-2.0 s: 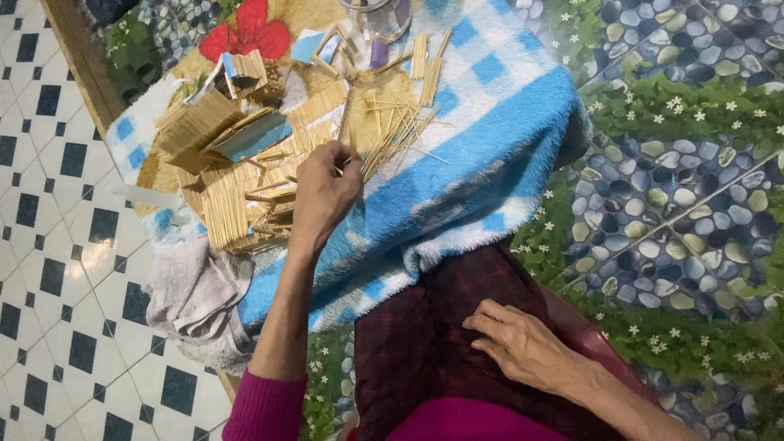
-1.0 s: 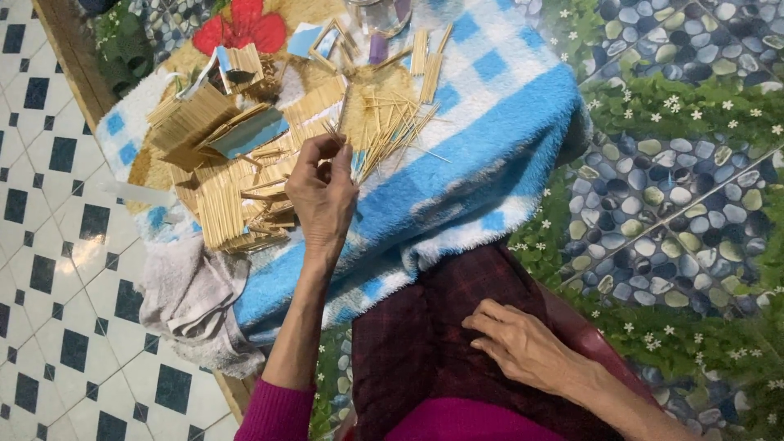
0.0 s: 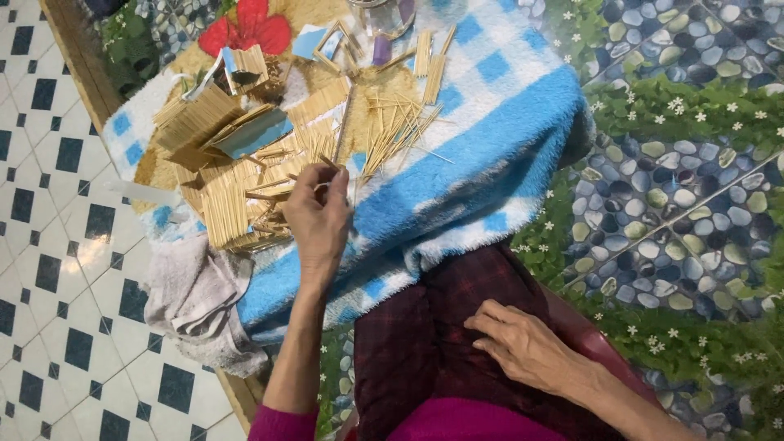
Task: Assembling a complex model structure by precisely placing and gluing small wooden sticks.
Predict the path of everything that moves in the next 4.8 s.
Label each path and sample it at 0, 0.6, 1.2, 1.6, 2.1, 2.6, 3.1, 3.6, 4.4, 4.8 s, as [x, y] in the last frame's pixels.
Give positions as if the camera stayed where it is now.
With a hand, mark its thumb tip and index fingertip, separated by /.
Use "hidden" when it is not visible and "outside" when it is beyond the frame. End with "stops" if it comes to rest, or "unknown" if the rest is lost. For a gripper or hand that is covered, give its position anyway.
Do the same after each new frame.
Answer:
short wooden stick: [328, 162] [295, 164] [303, 179] [304, 180] [305, 179] hidden hidden hidden hidden hidden
left hand: [341, 174]/[344, 178] [296, 154]/[297, 161] [304, 168]/[303, 170] [304, 173]/[302, 174] [307, 170]/[289, 170] [298, 131]/[296, 136] [345, 170]/[340, 185] [339, 193]/[338, 190] [349, 189]/[345, 194] [341, 184]/[342, 180]

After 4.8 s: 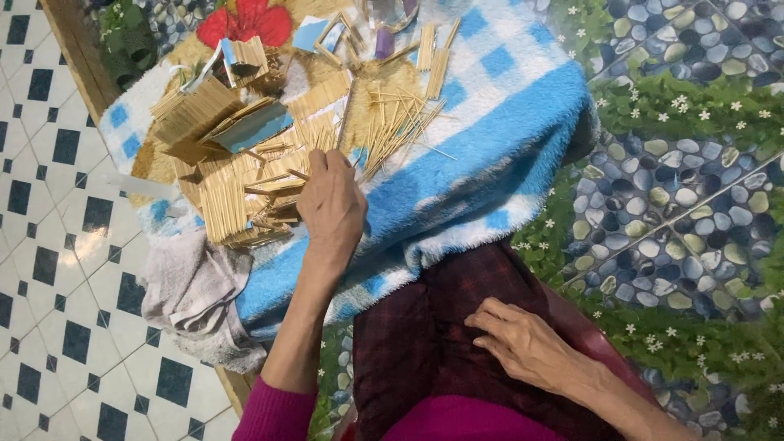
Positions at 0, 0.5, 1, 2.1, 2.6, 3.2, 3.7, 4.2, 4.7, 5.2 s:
short wooden stick: hidden hidden hidden [353, 137] [368, 176] [343, 176] [302, 149] [303, 168] stops
left hand: [341, 180]/[342, 176] [349, 165]/[353, 154] [362, 159]/[361, 153] [357, 145]/[360, 142] [378, 188]/[379, 188] [360, 171]/[363, 173] [305, 139]/[303, 150] [302, 159]/[297, 158] [305, 168]/[300, 161] [309, 166]/[301, 160]

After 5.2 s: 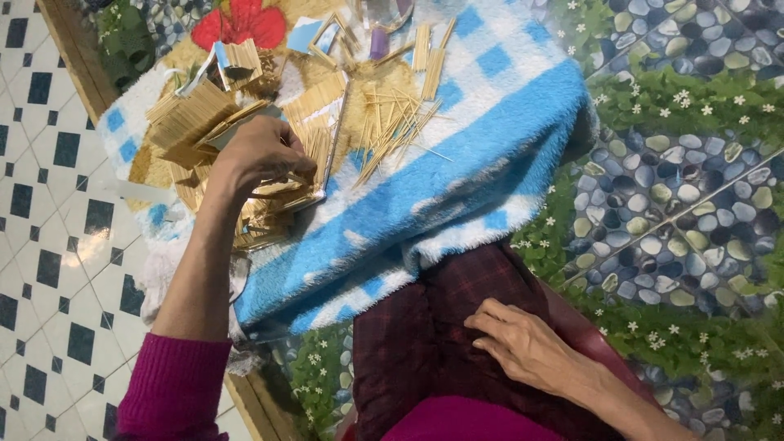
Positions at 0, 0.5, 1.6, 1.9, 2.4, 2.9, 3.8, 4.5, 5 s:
left hand: [306, 171]/[298, 165] [285, 140]/[282, 137] [350, 236]/[341, 228] [347, 235]/[339, 230] [349, 239]/[338, 238] [336, 225]/[336, 228] [339, 224]/[338, 227] stops
right hand: [477, 344]/[465, 326] [475, 341]/[464, 327] [317, 179]/[311, 178] [313, 172]/[308, 176] [315, 176]/[307, 183] [306, 137]/[275, 153] [333, 147]/[323, 155] [325, 173]/[326, 181] [338, 167]/[336, 179]

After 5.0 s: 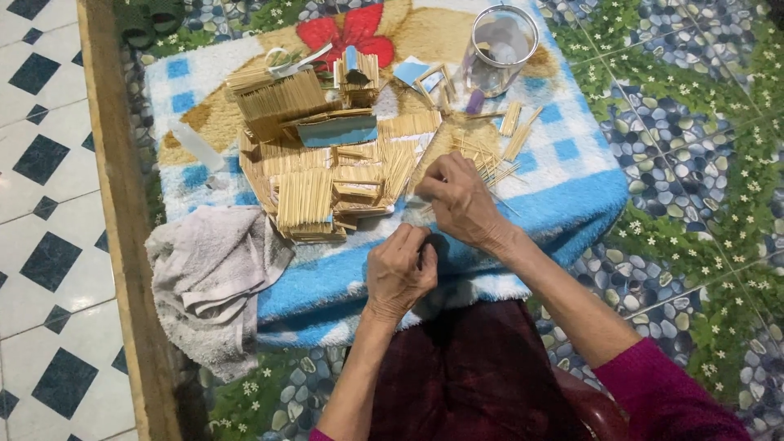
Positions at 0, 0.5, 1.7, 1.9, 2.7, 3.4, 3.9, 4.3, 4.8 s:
left hand: [428, 244]/[428, 241] [429, 240]/[429, 243] [433, 237]/[430, 245] [432, 244]/[434, 247] [431, 209]/[427, 190] [445, 204]/[439, 184] [455, 191]/[453, 191] [452, 193]/[451, 188] [452, 212]/[444, 206]
right hand: [432, 187]/[425, 198] [444, 179]/[432, 193] [452, 191]/[453, 199] [456, 197]/[453, 202] [446, 186]/[450, 185] [447, 203]/[443, 203] [462, 199]/[446, 180] [450, 207]/[443, 211] [452, 213]/[466, 234]

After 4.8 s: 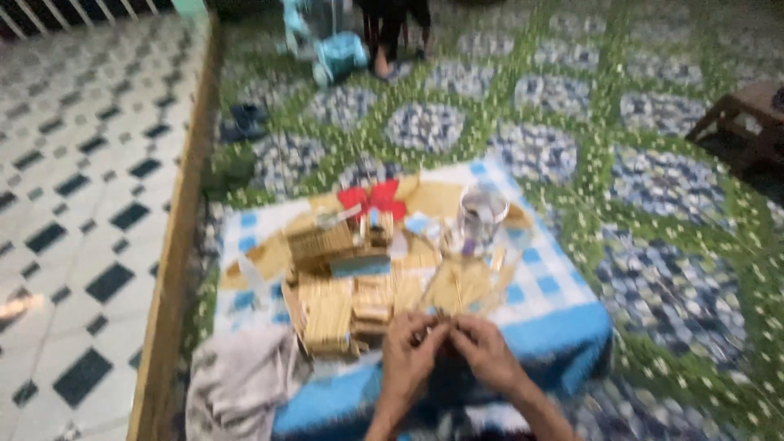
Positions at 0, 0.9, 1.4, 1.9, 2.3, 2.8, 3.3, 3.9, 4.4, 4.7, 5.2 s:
small bunch of wooden sticks: hidden hidden [421, 331] [420, 330] [416, 332] [406, 342] stops
thin wooden stick: hidden hidden hidden hidden [438, 325] [405, 314] [399, 310] hidden hidden hidden hidden
left hand: [445, 327]/[439, 322] [433, 340]/[432, 347] [426, 336]/[426, 347] [425, 338]/[427, 345] [423, 338]/[425, 342] [412, 344]/[412, 348] stops
right hand: [446, 329]/[460, 347] [456, 352]/[452, 346] [427, 337]/[427, 326] [429, 325]/[430, 325] [436, 313]/[438, 315] [407, 299]/[408, 307] [403, 300]/[404, 306] [442, 305]/[436, 310] [420, 308]/[423, 318] [421, 309]/[426, 318] [410, 300]/[416, 303]

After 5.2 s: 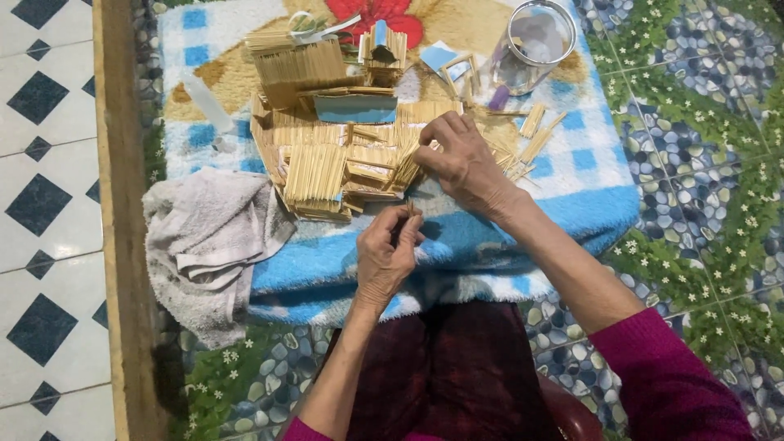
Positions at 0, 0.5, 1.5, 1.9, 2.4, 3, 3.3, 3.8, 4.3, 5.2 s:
right hand: [419, 160]/[427, 165] [430, 158]/[434, 166] [405, 121]/[409, 124] [410, 126]/[417, 127] [412, 124]/[419, 126] [420, 117]/[425, 121] [446, 176]/[451, 166] [435, 187]/[440, 185] [421, 198]/[428, 196] [422, 204]/[425, 200]

